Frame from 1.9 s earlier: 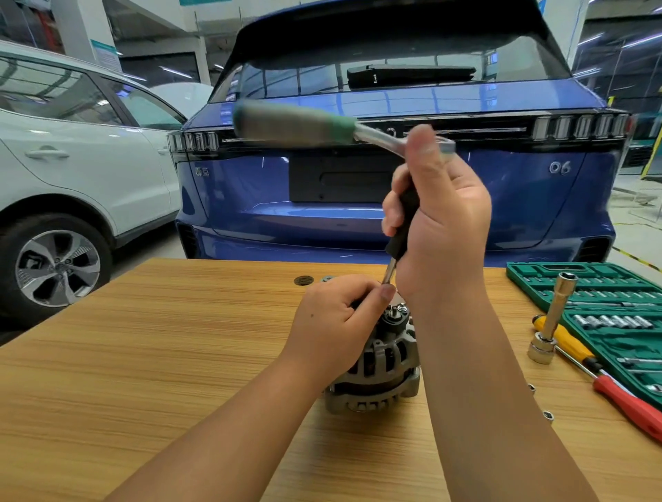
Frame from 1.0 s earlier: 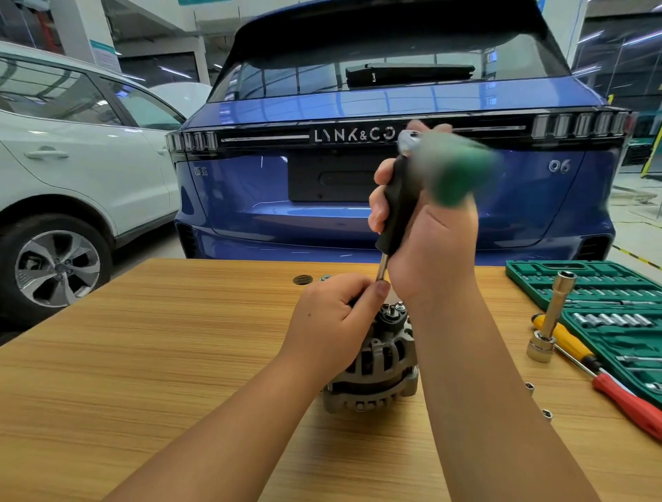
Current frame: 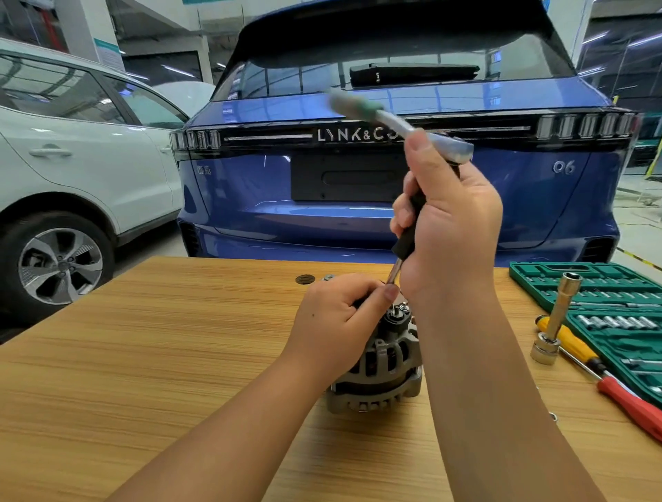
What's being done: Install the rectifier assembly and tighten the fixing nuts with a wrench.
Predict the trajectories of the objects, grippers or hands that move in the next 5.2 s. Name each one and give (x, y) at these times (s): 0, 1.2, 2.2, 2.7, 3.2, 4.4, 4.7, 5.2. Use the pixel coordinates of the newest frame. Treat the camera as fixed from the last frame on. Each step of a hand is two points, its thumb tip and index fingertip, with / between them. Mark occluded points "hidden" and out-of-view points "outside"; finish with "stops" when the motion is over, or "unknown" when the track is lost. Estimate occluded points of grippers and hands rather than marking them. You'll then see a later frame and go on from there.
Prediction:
ratchet wrench with green and grey handle: (388, 120) (516, 160) (531, 152) (502, 163) (550, 150) (481, 152) (465, 171) (457, 152)
black-handled socket driver: (408, 236) (390, 231) (391, 228) (393, 227) (394, 228) (392, 228) stops
right hand: (417, 134)/(410, 162) (386, 154)/(407, 104) (386, 157)/(402, 115) (441, 139)/(396, 129) (392, 154)/(410, 112) (395, 164)/(404, 117) (431, 134)/(388, 130) (382, 162)/(404, 109)

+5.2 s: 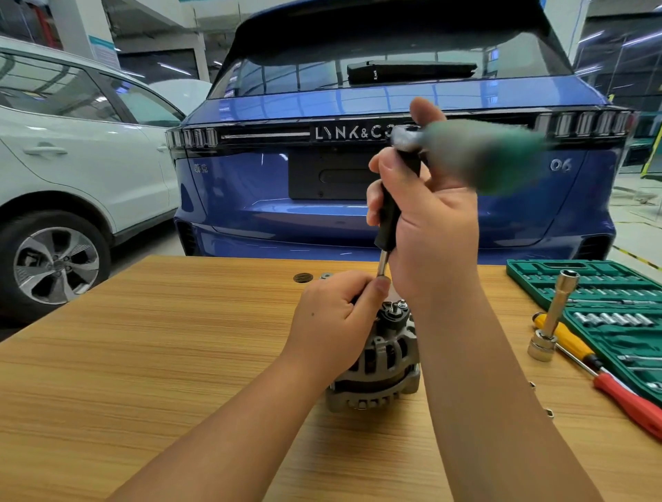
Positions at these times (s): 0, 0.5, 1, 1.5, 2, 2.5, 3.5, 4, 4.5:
ratchet wrench with green and grey handle: (455, 148) (339, 121) (462, 154) (455, 169) (481, 158) (363, 152) (361, 115) (454, 157) (467, 184)
black-handled socket driver: (387, 226) (400, 228) (389, 227) (393, 225) (390, 228) (399, 226) (407, 230) (390, 228) (383, 233)
left hand: (382, 276)/(382, 300) (385, 276)/(386, 300) (383, 274)/(377, 303) (384, 274)/(383, 303) (383, 275)/(382, 302) (387, 277)/(383, 304) (390, 277)/(386, 302) (385, 276)/(380, 303) (370, 261)/(372, 304)
right hand: (380, 158)/(402, 105) (409, 134)/(395, 150) (385, 163)/(403, 100) (428, 135)/(392, 130) (387, 159)/(409, 101) (415, 134)/(397, 152) (424, 133)/(399, 159) (382, 160)/(412, 99) (376, 161)/(395, 111)

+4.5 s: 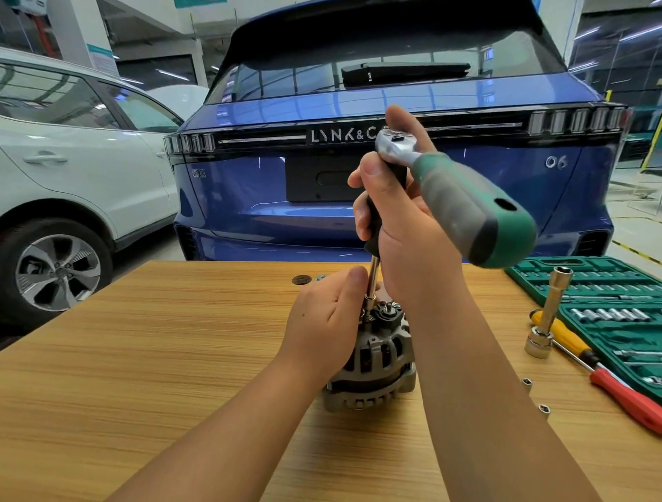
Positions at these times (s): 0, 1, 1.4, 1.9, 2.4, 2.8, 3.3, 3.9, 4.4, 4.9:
ratchet wrench with green and grey handle: (445, 186) outside outside outside outside outside outside (650, 460) stops
black-handled socket driver: (373, 234) (406, 320) outside (475, 456) (501, 441) (533, 406) (530, 402) (539, 415) (583, 431) (594, 439)
left hand: (362, 262)/(366, 305) (372, 291)/(400, 284) (432, 389)/(430, 385) (431, 395)/(427, 403) (465, 404)/(444, 409) (491, 391)/(488, 425) (492, 397)/(491, 412) (500, 405)/(501, 425) (505, 434)/(514, 466) (513, 434)/(495, 462)
right hand: (365, 164)/(380, 115) (426, 221)/(426, 169) (415, 331)/(401, 303) (520, 365)/(475, 354) (581, 361)/(538, 348) (649, 402)/(596, 345) (606, 421)/(573, 404) (534, 350)/(532, 353) (587, 344)/(547, 349) (600, 338)/(560, 347)

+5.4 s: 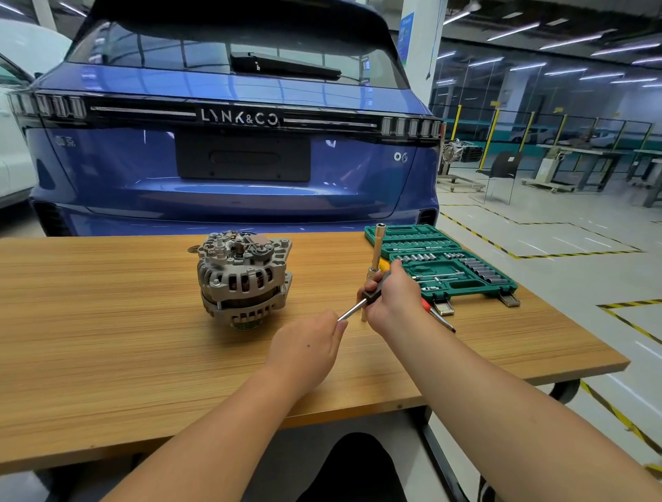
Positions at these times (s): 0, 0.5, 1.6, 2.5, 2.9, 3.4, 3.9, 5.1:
black-handled socket driver: (368, 298) (396, 284) (391, 326) (359, 312) stops
silver alternator: (243, 278) (243, 278) (243, 278) (241, 277) (240, 277) (245, 283) (239, 295) (236, 285)
left hand: (344, 317)/(331, 333) (346, 321)/(345, 321) (387, 338)/(377, 332) (188, 266)/(184, 265) (191, 258)/(209, 260) (207, 251)/(221, 256) (196, 267)/(210, 260) (199, 273)/(205, 265)
right hand: (391, 261)/(376, 271) (403, 249)/(393, 257) (371, 295)/(383, 303) (273, 261)/(264, 268) (283, 261)/(270, 268) (289, 275)/(266, 280) (284, 270)/(259, 275) (272, 244)/(260, 264)

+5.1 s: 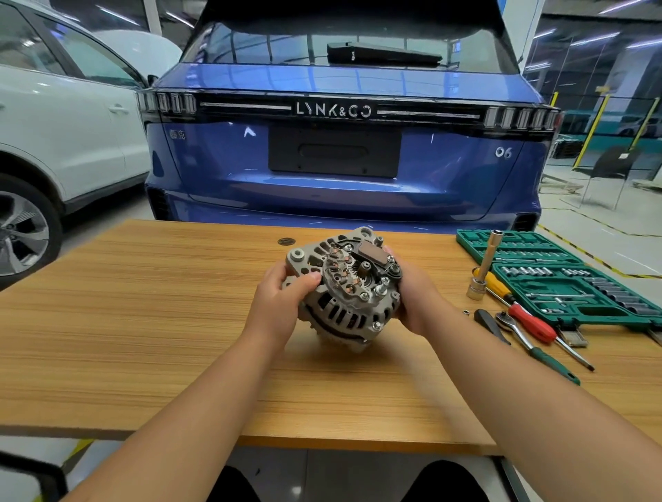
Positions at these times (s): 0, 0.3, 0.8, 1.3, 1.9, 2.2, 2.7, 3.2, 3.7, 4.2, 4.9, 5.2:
silver alternator: (346, 289) (328, 284) (326, 283) (334, 283) (339, 290) (347, 302) (343, 301) (344, 304) (348, 298) (354, 290) (358, 307) (357, 308)
left hand: (315, 274)/(318, 265) (291, 265)/(299, 265) (283, 257)/(281, 237) (273, 252)/(306, 262) (302, 259)/(317, 266) (302, 282)/(307, 268) (305, 258)/(318, 270) (301, 275)/(322, 285) (314, 256)/(330, 288) (312, 252)/(325, 256) (328, 297)/(323, 269) (326, 289)/(324, 270)
right hand: (380, 247)/(362, 266) (353, 246)/(343, 265) (359, 242)/(343, 264) (408, 253)/(400, 262) (356, 290)/(353, 271) (358, 336)/(379, 292) (388, 277)/(383, 278) (386, 289)/(386, 283) (391, 267)/(383, 258) (397, 258)/(384, 255) (387, 305)/(395, 276) (389, 297)/(394, 276)

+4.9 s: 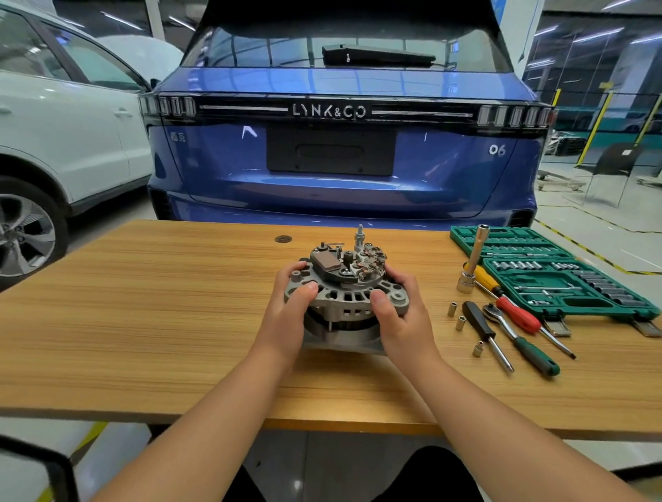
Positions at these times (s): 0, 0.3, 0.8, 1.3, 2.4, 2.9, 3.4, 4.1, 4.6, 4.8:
silver alternator: (346, 298) (345, 300) (347, 276) (329, 273) (341, 303) (337, 285) (335, 283) (325, 287) (313, 298) (310, 297)
left hand: (315, 287)/(312, 262) (313, 279)/(313, 263) (324, 228)/(330, 247) (316, 279)/(303, 247) (304, 252)/(300, 256) (323, 242)/(318, 265) (314, 242)/(308, 265) (296, 248)/(301, 259) (295, 237)/(301, 240) (292, 235)/(302, 239)
right hand: (369, 293)/(377, 267) (371, 286)/(377, 267) (372, 229)/(368, 245) (345, 270)/(346, 233) (351, 255)/(353, 259) (337, 225)/(348, 251) (334, 218)/(337, 238) (335, 230)/(342, 228) (316, 236)/(324, 241) (315, 250)/(319, 238)

